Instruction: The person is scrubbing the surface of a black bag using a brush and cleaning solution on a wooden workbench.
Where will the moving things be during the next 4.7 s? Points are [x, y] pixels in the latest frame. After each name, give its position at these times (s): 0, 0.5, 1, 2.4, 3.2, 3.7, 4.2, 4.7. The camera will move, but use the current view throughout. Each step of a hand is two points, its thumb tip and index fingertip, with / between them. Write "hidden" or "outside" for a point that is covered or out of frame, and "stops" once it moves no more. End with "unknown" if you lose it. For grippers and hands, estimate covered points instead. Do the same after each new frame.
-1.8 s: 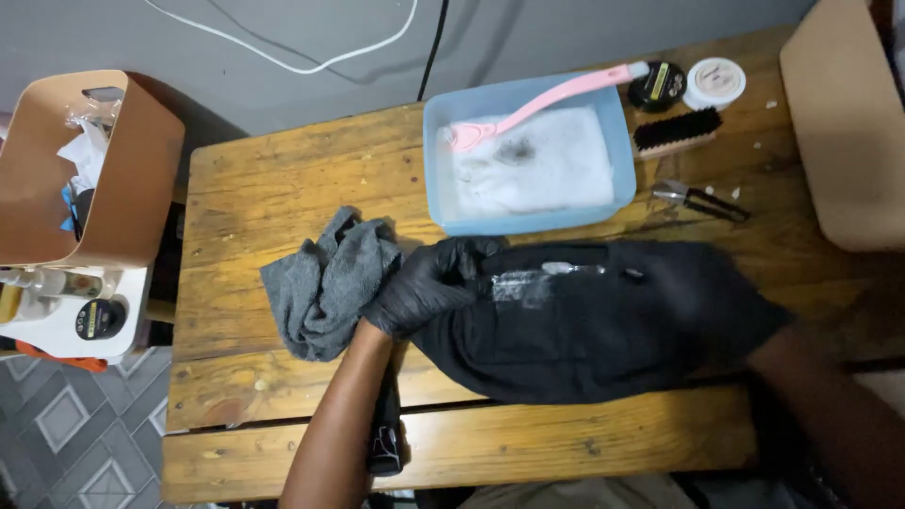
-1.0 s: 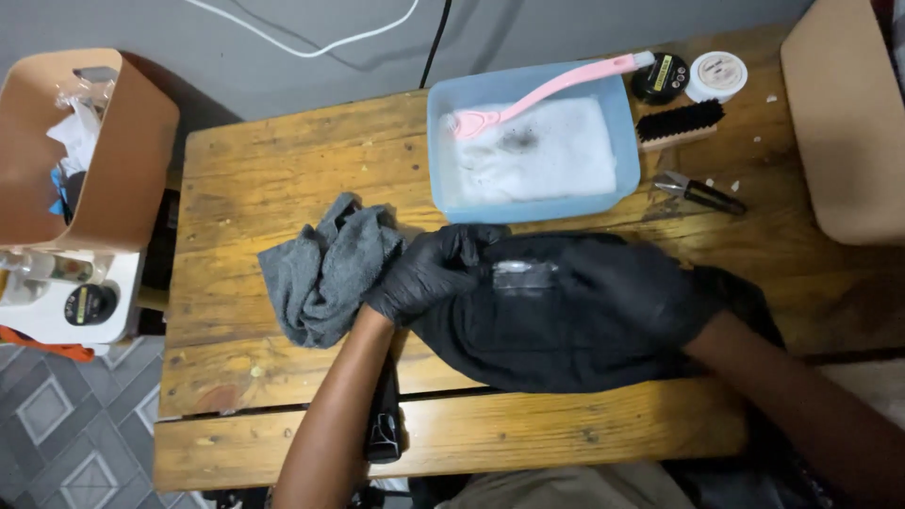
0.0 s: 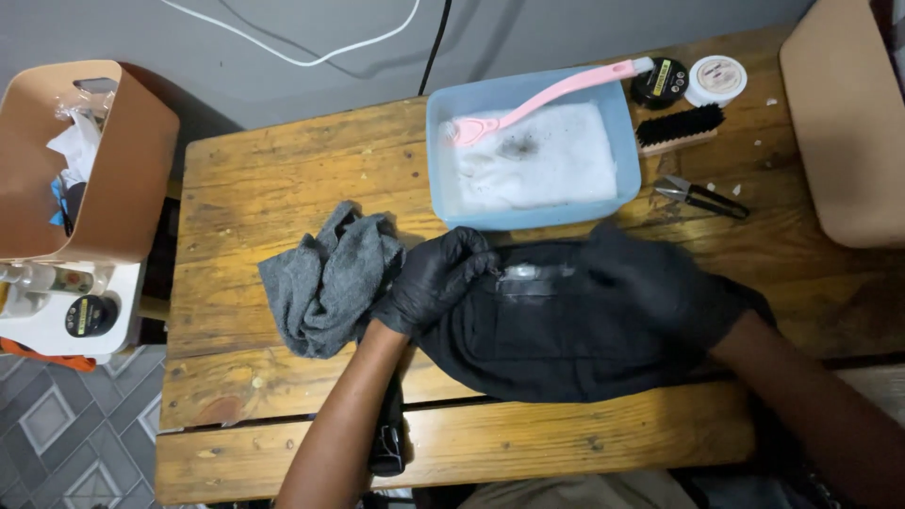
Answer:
small toothbrush: [563, 270] [577, 271] [583, 171] [582, 266] [547, 278] [560, 269] [577, 290] [582, 273]
left hand: [490, 254]/[486, 258] [497, 272]/[501, 259] [493, 278]/[482, 272] [488, 274]/[481, 272] [495, 275]/[480, 264] [495, 276]/[481, 268] [489, 281]/[476, 272] [488, 280]/[473, 268]
right hand: [580, 259]/[566, 246] [615, 274]/[598, 275] [604, 185]/[591, 171] [618, 283]/[595, 265] [568, 311]/[561, 270] [588, 290]/[572, 245] [612, 296]/[588, 284] [614, 288]/[588, 259]

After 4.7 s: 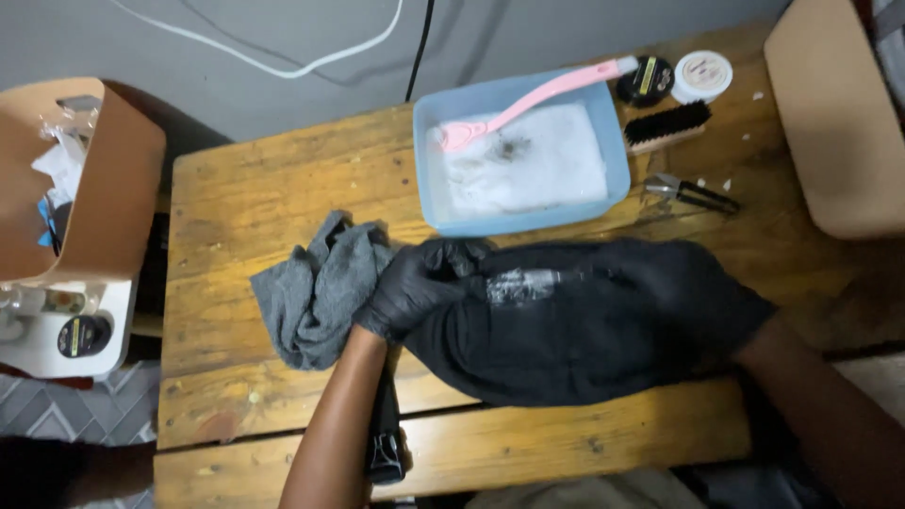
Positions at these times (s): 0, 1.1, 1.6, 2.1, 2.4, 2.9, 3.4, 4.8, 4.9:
small toothbrush: [577, 276] [553, 294] [583, 275] [575, 275] [577, 295] [564, 294] [541, 287] [570, 268] [573, 278]
right hand: [609, 290]/[583, 262] [560, 304]/[553, 277] [606, 286]/[589, 267] [586, 286]/[582, 256] [592, 307]/[583, 269] [566, 302]/[554, 279] [551, 294]/[540, 265] [578, 286]/[580, 262] [594, 299]/[587, 265]

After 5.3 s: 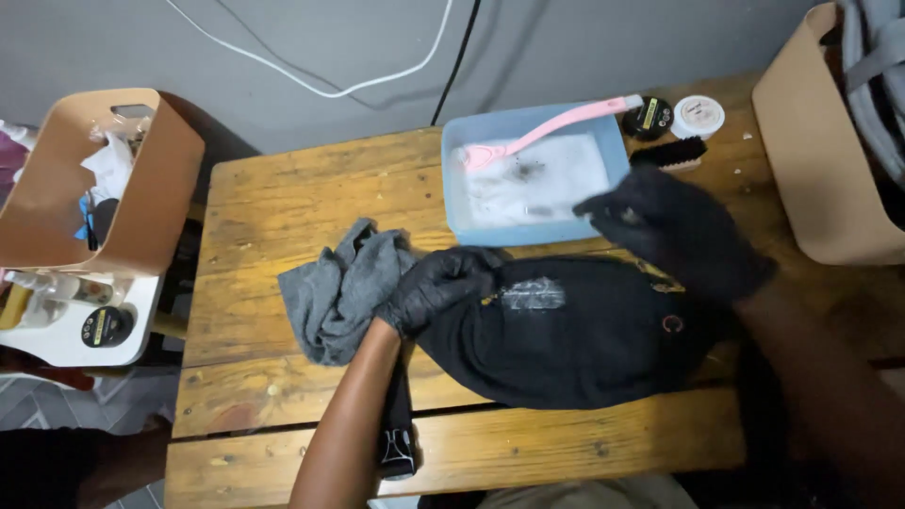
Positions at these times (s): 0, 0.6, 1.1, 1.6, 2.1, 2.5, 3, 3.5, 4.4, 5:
small toothbrush: [577, 213] [557, 157] [613, 208] [583, 272] [584, 278] [585, 274] [580, 277] [539, 287] [541, 308] [570, 300]
right hand: [596, 221]/[594, 209] [567, 160]/[573, 155] [638, 226]/[617, 202] [612, 280]/[594, 265] [616, 282]/[604, 276] [621, 283]/[607, 273] [606, 287]/[583, 278] [556, 306]/[547, 275] [558, 337]/[554, 310] [595, 343]/[584, 325]

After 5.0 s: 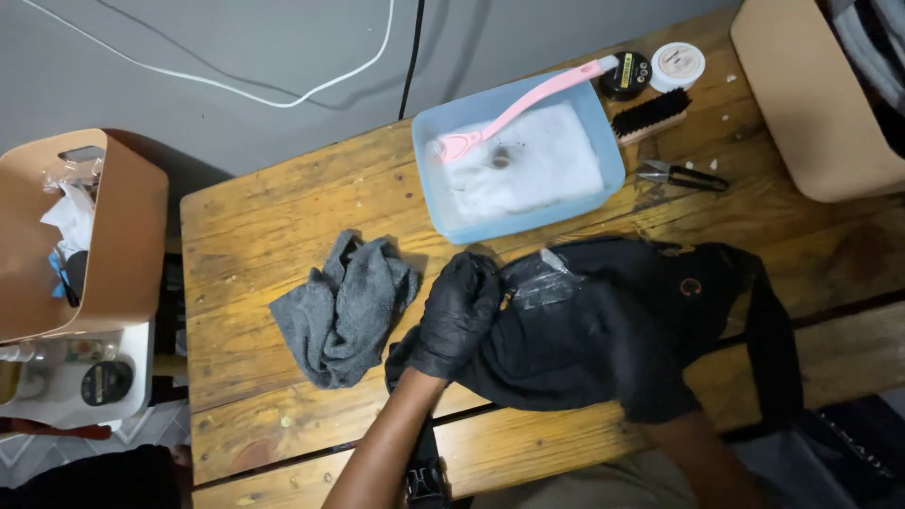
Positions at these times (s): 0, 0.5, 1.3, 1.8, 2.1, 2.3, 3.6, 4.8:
small toothbrush: [570, 277] [563, 279] [565, 267] [572, 237] [524, 147] [532, 160] [574, 252] [542, 274]
right hand: [602, 318]/[587, 300] [586, 325]/[584, 297] [607, 308]/[592, 296] [585, 261]/[600, 258] [532, 155]/[538, 146] [539, 157]/[546, 142] [617, 273]/[583, 253] [557, 280]/[554, 271]

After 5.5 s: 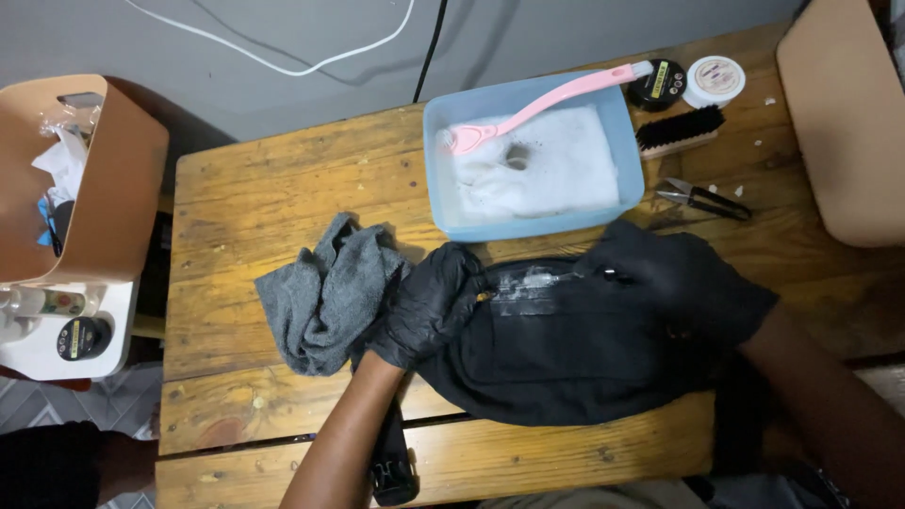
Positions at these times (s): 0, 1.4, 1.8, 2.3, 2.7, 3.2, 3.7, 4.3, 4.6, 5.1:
small toothbrush: [573, 276] hidden hidden [573, 280] [577, 275] [540, 272] [538, 279] [533, 277] [527, 291] [547, 279]
black waist bag: [568, 348] [586, 337] [576, 346] [564, 346] stops
left hand: [479, 279]/[476, 275] [491, 278]/[490, 272] [475, 282]/[471, 256] [473, 278]/[468, 271] [475, 280]/[467, 269] [481, 280]/[471, 277] [478, 282]/[473, 275] [480, 294]/[470, 273] [492, 302]/[470, 274] [482, 283]/[471, 275]
right hand: [600, 288]/[581, 279] [640, 240]/[623, 232] [639, 274]/[620, 264] [604, 288]/[590, 273] [610, 288]/[593, 270] [554, 280]/[560, 270] [552, 290]/[558, 273] [561, 292]/[550, 262] [563, 292]/[546, 267] [565, 293]/[557, 271]

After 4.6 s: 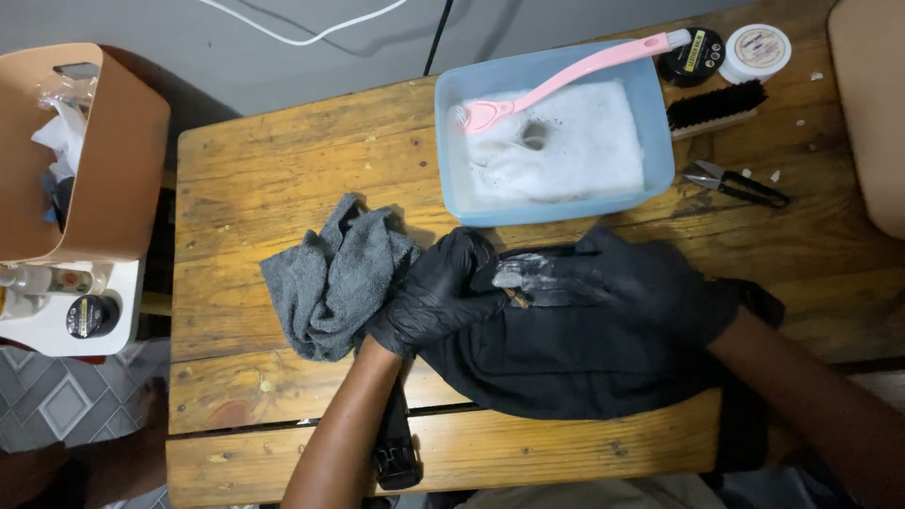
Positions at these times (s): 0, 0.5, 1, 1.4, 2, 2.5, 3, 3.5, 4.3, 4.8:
small toothbrush: [542, 281] [564, 270] [591, 270] [598, 271] [561, 273] [594, 276] [573, 273] [596, 258] [552, 281] [585, 280]
black waist bag: [578, 341] [578, 341] [580, 338] [581, 340] [579, 339] [579, 339] [578, 343] [578, 341] [578, 342] [601, 348]
left hand: [505, 293]/[482, 263] [495, 272]/[483, 263] [490, 272]/[476, 263] [491, 270]/[478, 265] [494, 285]/[481, 262] [490, 286]/[478, 251] [495, 276]/[484, 263] [492, 272]/[480, 264] [495, 278]/[481, 262] [516, 286]/[499, 286]
right hand: [580, 283]/[562, 256] [582, 284]/[574, 261] [615, 272]/[597, 261] [632, 281]/[611, 268] [575, 283]/[571, 263] [600, 276]/[598, 258] [581, 284]/[578, 264] [625, 274]/[613, 264] [571, 288]/[566, 273] [608, 329]/[597, 296]

